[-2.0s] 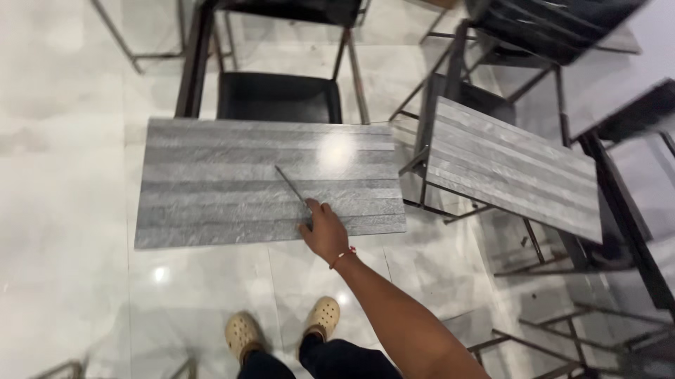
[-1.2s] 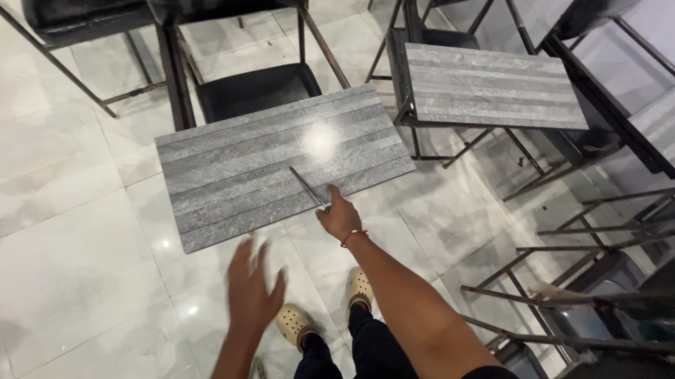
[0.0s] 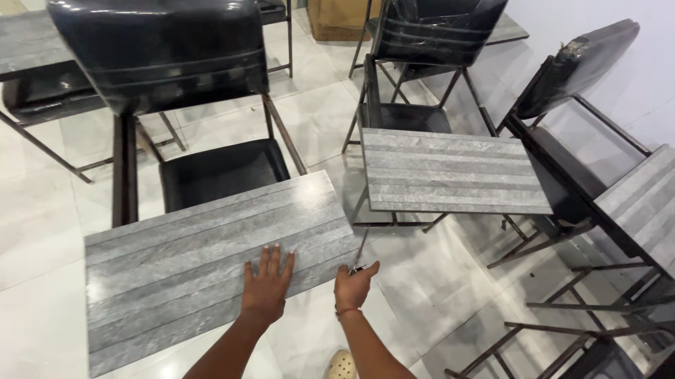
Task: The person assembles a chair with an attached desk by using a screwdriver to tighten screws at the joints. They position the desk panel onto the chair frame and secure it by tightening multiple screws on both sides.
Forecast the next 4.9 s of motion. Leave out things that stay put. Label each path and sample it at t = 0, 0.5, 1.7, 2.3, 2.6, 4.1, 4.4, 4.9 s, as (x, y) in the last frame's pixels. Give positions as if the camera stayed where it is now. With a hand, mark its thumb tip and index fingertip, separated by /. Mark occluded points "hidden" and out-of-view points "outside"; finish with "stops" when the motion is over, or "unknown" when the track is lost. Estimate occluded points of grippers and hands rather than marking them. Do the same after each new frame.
green-handled screwdriver: (359, 259) (360, 266) (364, 288) (312, 344) outside (294, 269) (288, 262) (278, 233)
black chair with attached grey desk: (228, 184) (228, 184) (225, 198) (216, 210) (208, 218) (210, 219) (212, 210) (212, 211)
left hand: (280, 300)/(290, 254) (322, 281)/(339, 245) (302, 291)/(315, 256) (233, 355)/(251, 314) outside/(211, 340) (270, 305)/(254, 276) (266, 302)/(258, 271) (274, 282)/(258, 266)
right hand: (343, 267)/(377, 263) (350, 264)/(351, 261) (339, 256)/(332, 266) (278, 318)/(277, 312) (239, 344)/(244, 341) (284, 267)/(286, 266) (287, 227)/(270, 238) (260, 217)/(264, 221)

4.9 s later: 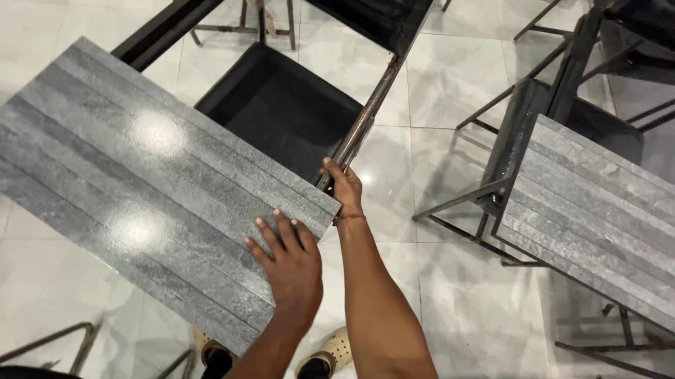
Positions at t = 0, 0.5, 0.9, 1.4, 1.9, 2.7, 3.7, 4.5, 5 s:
green-handled screwdriver: (335, 187) (314, 229) (276, 246) (219, 225) (191, 152) (226, 120) (262, 123) (287, 179) (306, 84)
black chair with attached grey desk: (276, 118) (267, 145) (241, 158) (208, 139) (167, 121) (188, 111) (207, 82) (238, 92) (246, 35)
left hand: (301, 251)/(292, 222) (252, 291)/(245, 265) (181, 300)/(182, 276) (107, 243)/(115, 217) (71, 161)/(43, 125) (119, 145)/(88, 116) (119, 161)/(82, 119) (105, 127)/(107, 100) (140, 17)/outside
right hand: (325, 158)/(326, 164) (304, 206)/(303, 214) (266, 220)/(267, 235) (215, 194)/(229, 191) (183, 109)/(189, 117) (214, 83)/(217, 96) (270, 88)/(277, 94) (300, 149)/(299, 155) (318, 43)/(318, 55)

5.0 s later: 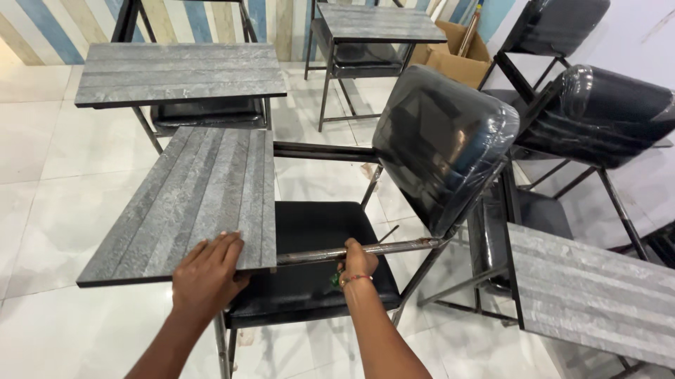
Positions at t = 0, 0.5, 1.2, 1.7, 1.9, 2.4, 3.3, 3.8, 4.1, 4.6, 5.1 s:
green-handled screwdriver: (346, 271) (333, 210) (332, 172) (326, 172) (325, 175) (274, 189) (225, 192) (218, 203) (225, 212) (214, 211) (206, 213)
black chair with attached grey desk: (308, 258) (299, 214) (293, 188) (294, 181) (293, 183) (294, 172) (274, 167) (283, 181) (286, 193) (275, 189) (251, 181)
left hand: (244, 277)/(241, 240) (245, 195)/(238, 158) (244, 150)/(235, 128) (246, 148)/(238, 119) (245, 149)/(236, 120) (246, 152)/(236, 122) (229, 148)/(227, 128) (227, 124)/(228, 124) (227, 125)/(229, 127) (227, 136)/(232, 124) (213, 141)/(239, 130)
right hand: (348, 239)/(350, 248) (336, 182)/(338, 191) (334, 149)/(335, 156) (330, 145)/(332, 153) (332, 142)/(329, 154) (267, 173)/(262, 187) (220, 195)/(226, 187) (227, 198)/(216, 200) (221, 217)/(225, 207) (212, 215)/(207, 216) (199, 220)/(207, 214)

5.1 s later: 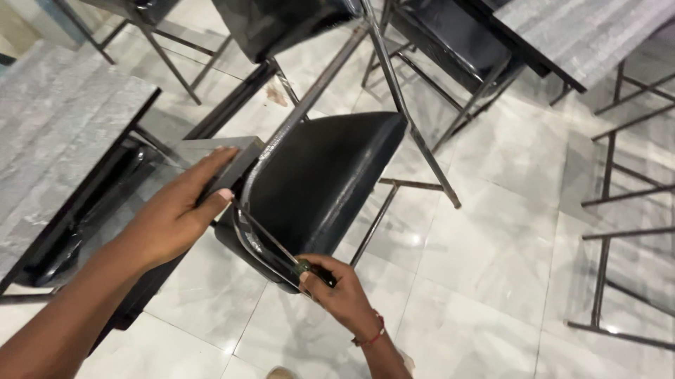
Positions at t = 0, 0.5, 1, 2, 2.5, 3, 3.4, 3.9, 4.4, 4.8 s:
green-handled screwdriver: (295, 262) (295, 257) (291, 271) (322, 263) (323, 264) (348, 241) (289, 187) (305, 175) (335, 167) (395, 172)
black chair with attached grey desk: (316, 189) (320, 188) (330, 191) (342, 208) (353, 204) (345, 198) (348, 196) (352, 184) (378, 192) (437, 207)
left hand: (229, 195)/(233, 152) (214, 202)/(210, 154) (205, 243)/(202, 179) (250, 255)/(247, 214) (254, 270)/(248, 233) (252, 282)/(244, 245) (258, 289)/(250, 244) (262, 295)/(250, 248) (294, 314)/(277, 250) (355, 331)/(348, 240)
right hand: (302, 274)/(295, 262) (314, 261)/(301, 273) (302, 289)/(305, 272) (333, 277)/(334, 272) (338, 282)/(341, 277) (344, 248)/(343, 246) (274, 193)/(276, 197) (286, 185)/(293, 180) (315, 177)/(314, 166) (382, 174)/(370, 162)

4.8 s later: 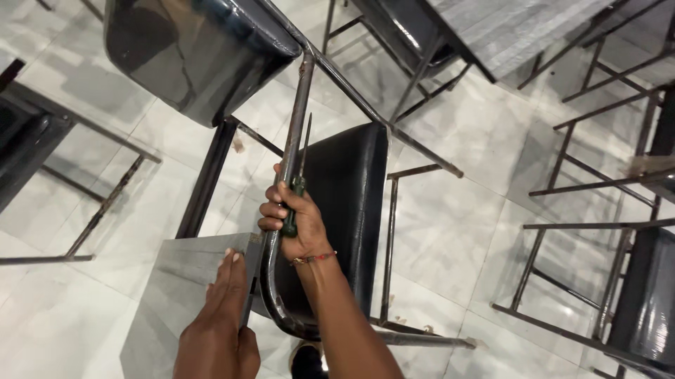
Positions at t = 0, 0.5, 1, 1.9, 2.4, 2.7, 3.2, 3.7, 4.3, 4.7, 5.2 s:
green-handled screwdriver: (299, 179) (346, 179) (325, 170) (245, 87) (365, 91) (420, 132) (467, 217) (447, 215) (427, 178) (441, 146) (442, 151)
black chair with attached grey desk: (332, 216) (369, 218) (350, 213) (254, 103) (343, 115) (410, 149) (420, 176) (412, 165) (435, 132) (445, 126) (462, 153)
left hand: (237, 335)/(234, 251) (241, 299)/(257, 227) (222, 263)/(247, 204) (212, 208)/(201, 186) (334, 226)/(324, 204) (427, 264)/(423, 207) (467, 283)/(453, 204) (467, 248)/(439, 195) (468, 217)/(443, 178) (459, 223)/(439, 176) (453, 226)/(439, 183)
right hand: (284, 183)/(277, 168) (331, 183)/(328, 164) (305, 178)/(309, 163) (232, 102)/(213, 73) (354, 115)/(331, 78) (412, 148)/(389, 121) (447, 222)/(429, 202) (433, 226)/(419, 211) (424, 208)/(416, 191) (434, 172)/(427, 166) (433, 170)/(428, 173)

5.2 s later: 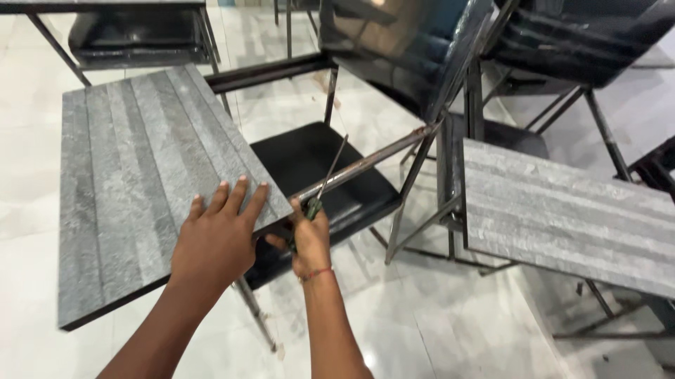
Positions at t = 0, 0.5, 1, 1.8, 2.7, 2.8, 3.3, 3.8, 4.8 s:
green-handled screwdriver: (317, 198) (320, 196) (299, 176) (255, 232) (246, 243) (246, 244) (248, 243) (247, 238) (256, 230)
black chair with attached grey desk: (308, 189) (297, 206) (266, 228) stops
left hand: (243, 233)/(263, 184) (232, 234)/(247, 190) (224, 209)/(204, 195) (216, 178)/(231, 147) (212, 181)/(218, 172) (216, 183)/(225, 171) (212, 191)/(225, 184) (213, 194)/(222, 190) (222, 189)/(225, 170)
right hand: (293, 200)/(292, 203) (295, 198)/(291, 200) (276, 173)/(272, 178) (262, 244)/(248, 246) (248, 255)/(240, 248) (245, 255)/(240, 248) (242, 254)/(255, 242) (264, 243)/(236, 260) (266, 244)/(252, 248)

